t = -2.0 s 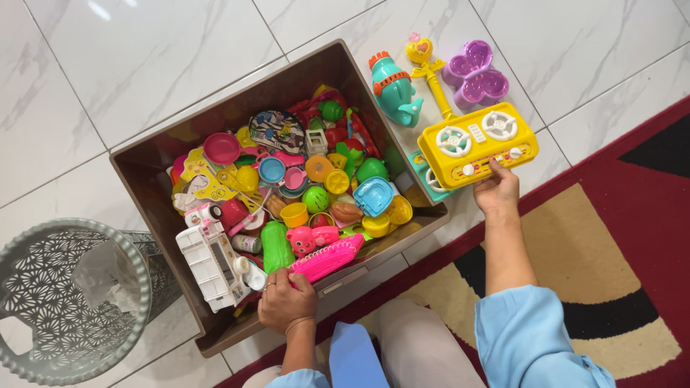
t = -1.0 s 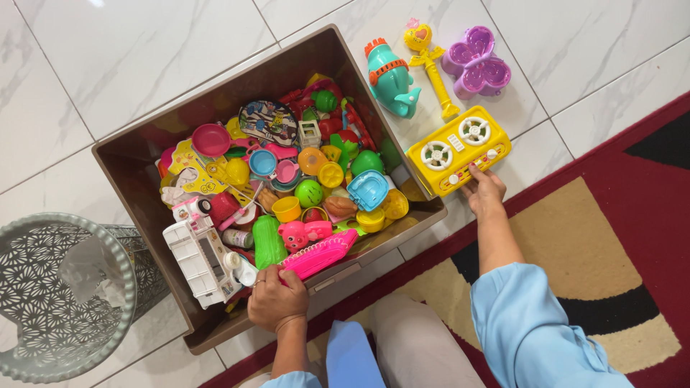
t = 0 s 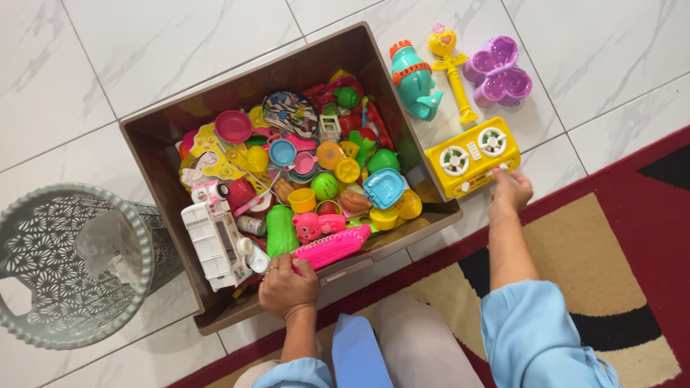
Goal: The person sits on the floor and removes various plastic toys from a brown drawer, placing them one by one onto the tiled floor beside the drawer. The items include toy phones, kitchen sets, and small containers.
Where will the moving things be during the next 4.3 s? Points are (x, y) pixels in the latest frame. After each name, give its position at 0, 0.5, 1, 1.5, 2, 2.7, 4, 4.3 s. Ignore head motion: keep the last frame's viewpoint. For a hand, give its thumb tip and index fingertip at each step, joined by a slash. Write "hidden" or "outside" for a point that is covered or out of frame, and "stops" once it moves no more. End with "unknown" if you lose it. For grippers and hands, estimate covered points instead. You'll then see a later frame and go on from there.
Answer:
pink toy telephone with white handset: (330, 248) (330, 248) (319, 249) (309, 235) (315, 210) (291, 210) (263, 225) (306, 216)
left hand: (295, 259)/(290, 256) (293, 256)/(290, 255) (286, 255)/(282, 247) (270, 260)/(246, 247) (242, 261)/(257, 244) (256, 242)/(263, 223) (183, 293)/(268, 218) (277, 248)/(300, 221)
right hand: (495, 170)/(511, 173) (391, 174)/(389, 158) (330, 275)/(305, 235) (330, 243)/(304, 229) (336, 218)/(316, 200) (339, 213)/(317, 209) (320, 198)/(322, 183) (329, 238)/(342, 197)

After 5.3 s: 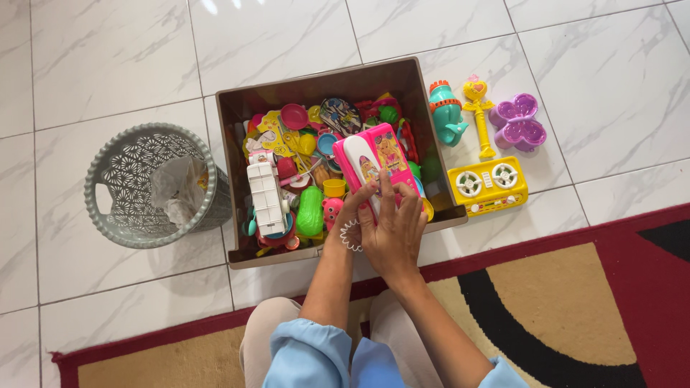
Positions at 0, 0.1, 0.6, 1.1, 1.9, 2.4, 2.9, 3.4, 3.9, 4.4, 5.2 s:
pink toy telephone with white handset: (375, 167) (375, 167) (387, 171) (502, 163) (573, 189) (563, 186) (562, 186) (546, 184) stops
left hand: (370, 186)/(384, 174) (372, 183)/(388, 173) (388, 181)/(391, 163) (402, 206)/(395, 198) (399, 218)/(379, 225) (400, 218)/(381, 226) (401, 217)/(381, 225) (399, 215)/(379, 225) (383, 218)/(367, 226) (328, 225)/(311, 237) (322, 234)/(308, 238)
right hand: (358, 206)/(385, 172) (360, 210)/(387, 175) (426, 202)/(420, 195) (522, 200)/(515, 194) (588, 211)/(585, 210) (579, 205)/(579, 203) (577, 209)/(576, 206) (576, 207)/(579, 209) (581, 159)/(602, 148) (379, 137)/(389, 113) (250, 227)/(275, 182)

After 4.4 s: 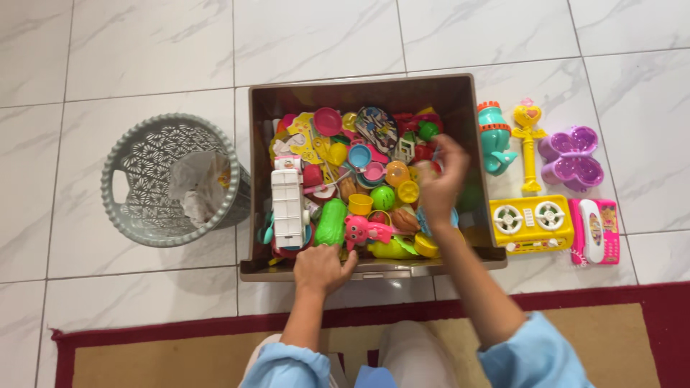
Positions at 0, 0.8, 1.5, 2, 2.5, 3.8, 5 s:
white and pink toy truck: (288, 203) (282, 205) (280, 205) (292, 190) (395, 140) (526, 145) (517, 146)
right hand: (422, 166)/(438, 142) (272, 240)/(303, 195) (274, 237)/(301, 201) (292, 217)/(305, 198) (427, 157)/(395, 155) (531, 167)/(528, 160) (535, 154)/(550, 147)

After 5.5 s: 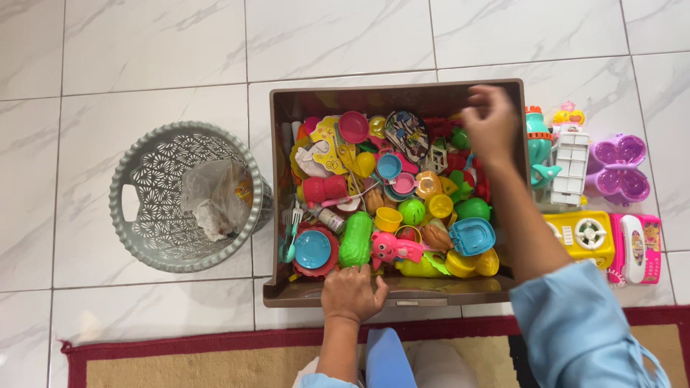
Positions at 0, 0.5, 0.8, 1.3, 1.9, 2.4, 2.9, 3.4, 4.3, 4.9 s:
long green toy vegetable: (356, 239) (356, 239) (356, 239) (347, 240) (365, 211) (482, 163) (635, 192) (597, 194) (598, 192) (608, 190)
right hand: (469, 112)/(476, 93) (419, 147)/(430, 127) (384, 205)/(383, 192) (354, 249)/(338, 241) (368, 223)/(367, 192) (501, 170)/(476, 152) (655, 194)/(644, 190) (592, 202)/(620, 191) (582, 205)/(616, 195) (556, 176)/(582, 154)

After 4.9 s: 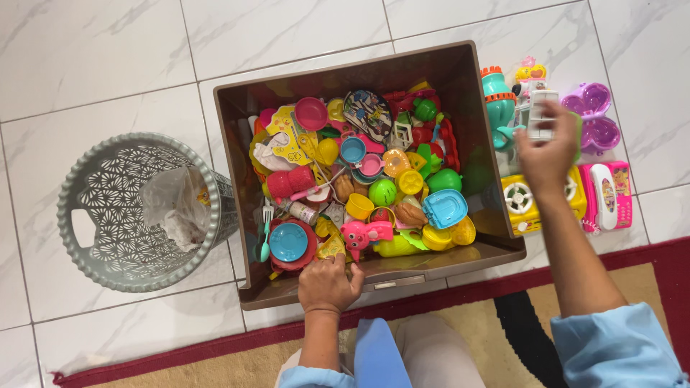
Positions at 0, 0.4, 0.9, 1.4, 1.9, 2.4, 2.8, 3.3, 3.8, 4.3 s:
pink toy animal: (365, 234) (365, 234) (358, 240) (363, 224) (379, 211) (535, 133) (618, 168) (600, 171) (596, 163) (596, 163)
right hand: (517, 132)/(538, 105) (394, 223)/(389, 210) (377, 248)/(374, 224) (382, 234)/(379, 221) (392, 222)/(388, 210) (533, 162)/(527, 159) (606, 182)/(601, 183) (586, 186)/(592, 191) (583, 188)/(602, 182) (593, 163)/(614, 152)

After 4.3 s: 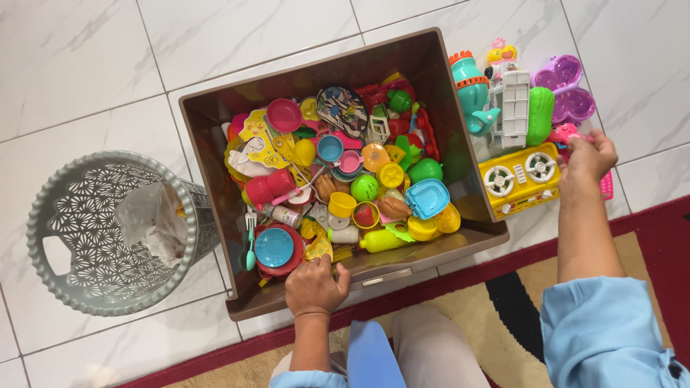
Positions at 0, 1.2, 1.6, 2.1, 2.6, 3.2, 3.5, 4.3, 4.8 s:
light blue toy container: (427, 198) (419, 197) (419, 197) (418, 191) (429, 166) (465, 152) (567, 136) (556, 159) (553, 155)
right hand: (570, 140)/(590, 128) (434, 211)/(405, 189) (433, 207)/(412, 186) (423, 206)/(421, 179) (434, 170)/(430, 145) (479, 167)/(475, 134) (581, 139)/(573, 137) (566, 157)/(557, 172) (565, 142)/(574, 143)

